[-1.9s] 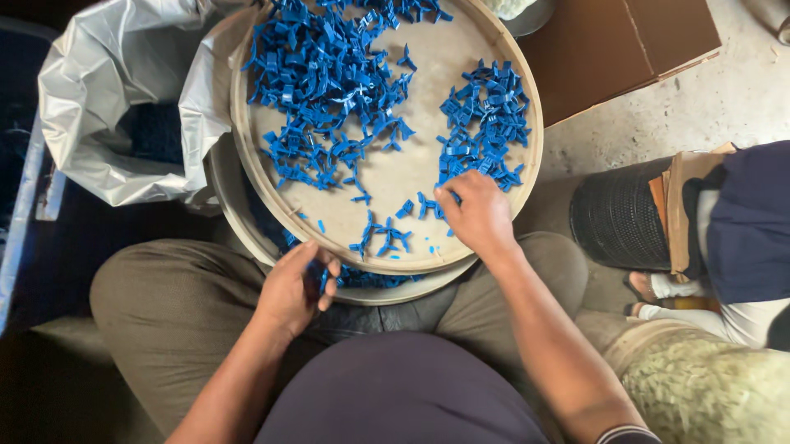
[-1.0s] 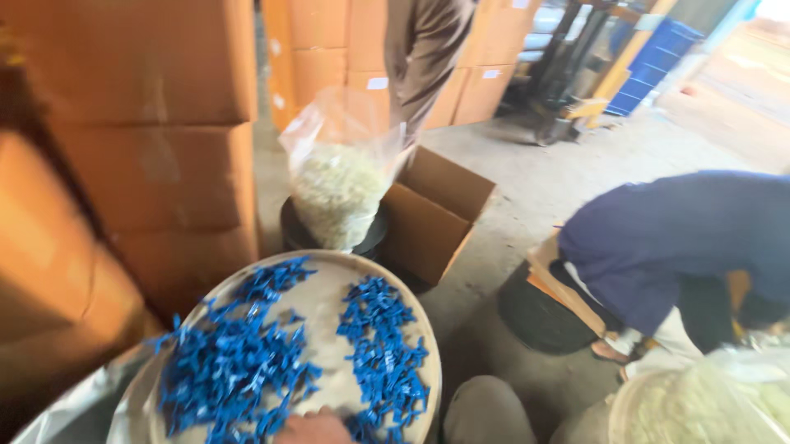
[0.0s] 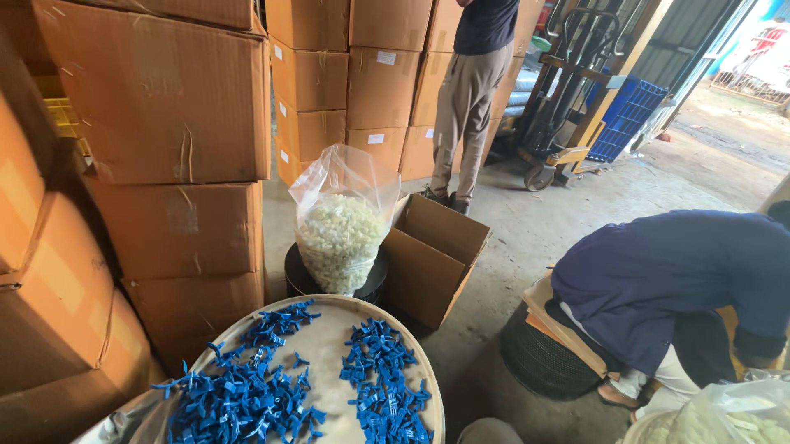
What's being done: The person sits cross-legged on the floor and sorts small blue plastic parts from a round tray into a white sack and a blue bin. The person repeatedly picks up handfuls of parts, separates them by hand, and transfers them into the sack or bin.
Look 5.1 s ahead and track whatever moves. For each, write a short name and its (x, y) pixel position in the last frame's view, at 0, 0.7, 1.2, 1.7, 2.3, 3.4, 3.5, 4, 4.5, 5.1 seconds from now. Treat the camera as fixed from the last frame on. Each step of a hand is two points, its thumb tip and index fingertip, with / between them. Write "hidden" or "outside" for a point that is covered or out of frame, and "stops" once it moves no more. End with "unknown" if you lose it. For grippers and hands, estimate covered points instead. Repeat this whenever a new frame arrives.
left hand: (287, 403)/(302, 411) outside unknown
right hand: outside/(304, 429) (319, 329)/(305, 305) (329, 356)/(320, 334) unknown

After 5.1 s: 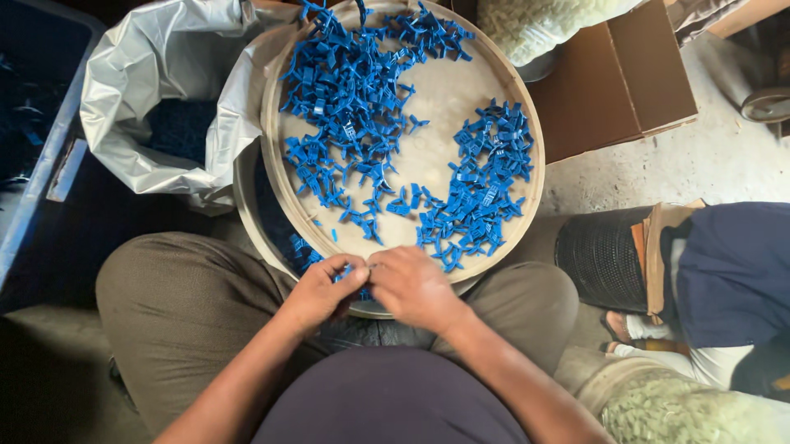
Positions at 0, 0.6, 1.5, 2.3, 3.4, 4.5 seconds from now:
handful of blue plastic parts: (347, 276) (331, 281) (353, 289) (333, 284) (340, 272) (322, 275)
left hand: (359, 269)/(364, 273) (342, 250)/(346, 259) (371, 281)/(369, 291) (339, 255)/(343, 261) (361, 268)/(355, 274) (337, 253)/(335, 248)
right hand: (377, 281)/(377, 271) (376, 241)/(374, 224) (381, 303)/(374, 302) (386, 221)/(391, 214) (365, 276)/(362, 269) (344, 217)/(348, 191)

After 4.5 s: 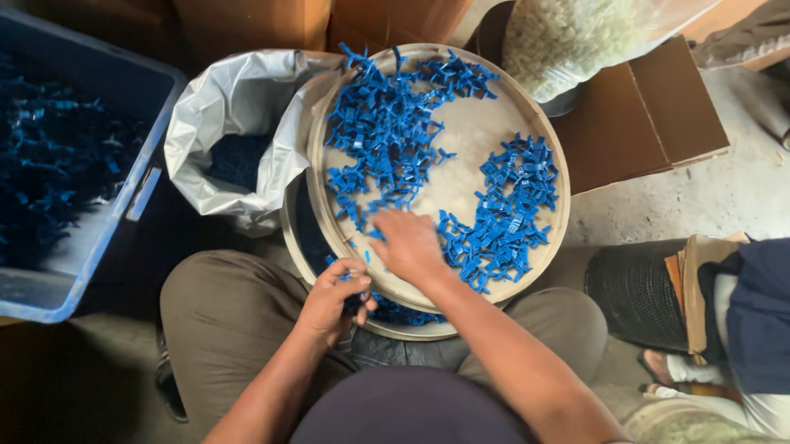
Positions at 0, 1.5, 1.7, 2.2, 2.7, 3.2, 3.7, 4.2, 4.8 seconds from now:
handful of blue plastic parts: (352, 300) (356, 302) (356, 310) (364, 301) (348, 305) (336, 304) hidden hidden hidden
left hand: (366, 279)/(364, 275) (363, 284)/(368, 279) (367, 280)/(374, 282) (386, 303)/(384, 304) (358, 283)/(361, 280) (336, 274)/(338, 278) (172, 114)/(202, 104) (349, 269)/(342, 268) (344, 253)/(349, 251)
right hand: (373, 246)/(377, 223) (391, 262)/(394, 248) (394, 298)/(393, 283) (391, 326)/(391, 319) (433, 255)/(434, 245) (340, 235)/(347, 218) (424, 265)/(429, 254) unknown

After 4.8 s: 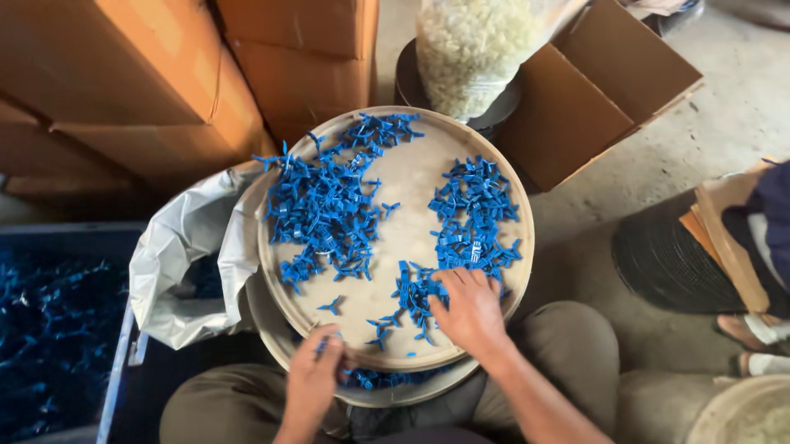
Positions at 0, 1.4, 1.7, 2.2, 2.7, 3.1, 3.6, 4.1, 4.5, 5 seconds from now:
handful of blue plastic parts: (322, 348) hidden (373, 363) (364, 362) (339, 374) (321, 383) (301, 393) (319, 384) (328, 381) (327, 380)
left hand: (338, 344)/(345, 338) (394, 366)/(384, 377) (377, 340)/(381, 362) (370, 332)/(374, 348) (341, 325)/(370, 330) (306, 361)/(305, 357) (305, 357)/(308, 356) (319, 361)/(323, 365) (327, 355)/(331, 366) (330, 353)/(333, 367)
right hand: (430, 300)/(434, 281) (387, 347)/(388, 317) (404, 306)/(406, 294) (395, 321)/(406, 320) (385, 357)/(386, 337) (420, 343)/(416, 313) (471, 304)/(455, 290) (409, 249)/(399, 228) (418, 268)/(425, 253) (394, 275)/(387, 255)

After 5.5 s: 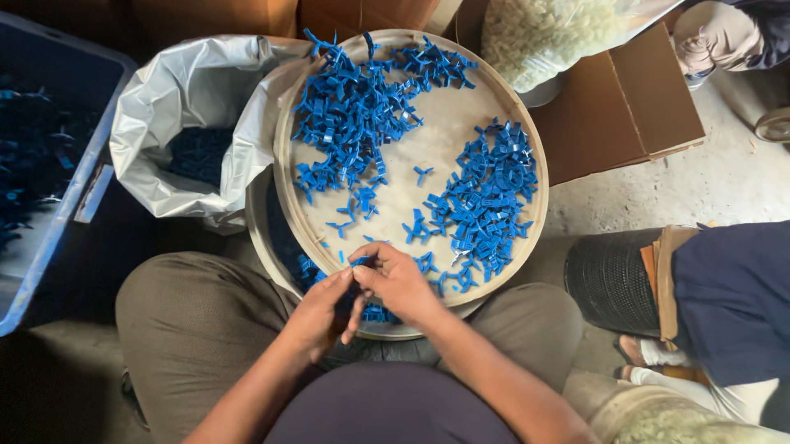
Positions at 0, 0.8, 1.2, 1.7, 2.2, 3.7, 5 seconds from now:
handful of blue plastic parts: (347, 294) (319, 297) (321, 295) (320, 291) (319, 291) (318, 288) (324, 293)
left hand: (343, 273)/(354, 286) (327, 268)/(329, 271) (326, 267)/(331, 274) (318, 264)/(334, 271) (317, 265)/(332, 270) (299, 252)/(331, 267) (322, 263)/(330, 277)
right hand: (364, 265)/(360, 254) (368, 224)/(378, 213) (388, 224)/(387, 215) (377, 237)/(379, 232) (369, 239)/(373, 233) (370, 252)/(374, 237) (405, 232)/(404, 221)

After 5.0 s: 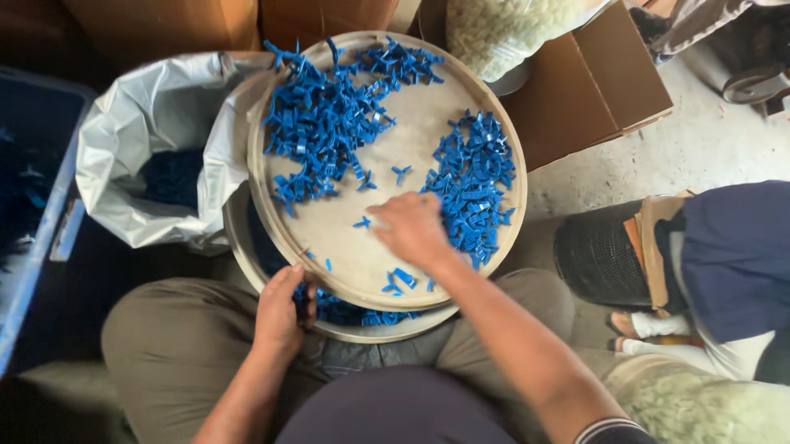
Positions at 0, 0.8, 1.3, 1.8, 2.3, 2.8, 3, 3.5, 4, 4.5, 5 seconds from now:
handful of blue plastic parts: (301, 297) (306, 296) (293, 298) (300, 296) (312, 286) (332, 311) (320, 303) (319, 305) (319, 306) (324, 301) (333, 298)
left hand: (295, 266)/(305, 280) (304, 261)/(305, 275) (291, 263)/(296, 275) (296, 263)/(301, 279) (339, 281)/(329, 287) (347, 287)/(340, 307) (333, 274)/(332, 289) (356, 293)/(351, 311) (331, 273)/(331, 280) (334, 274)/(332, 278) (342, 280)/(346, 285)
right hand: (378, 226)/(376, 214) (306, 206)/(292, 176) (403, 260)/(391, 258) (333, 241)/(320, 219) (354, 245)/(363, 242) (372, 247)/(383, 249) (414, 219)/(423, 227) (377, 259)/(388, 258) (419, 229)/(418, 219) (410, 237)/(399, 223) (379, 274)/(381, 261)

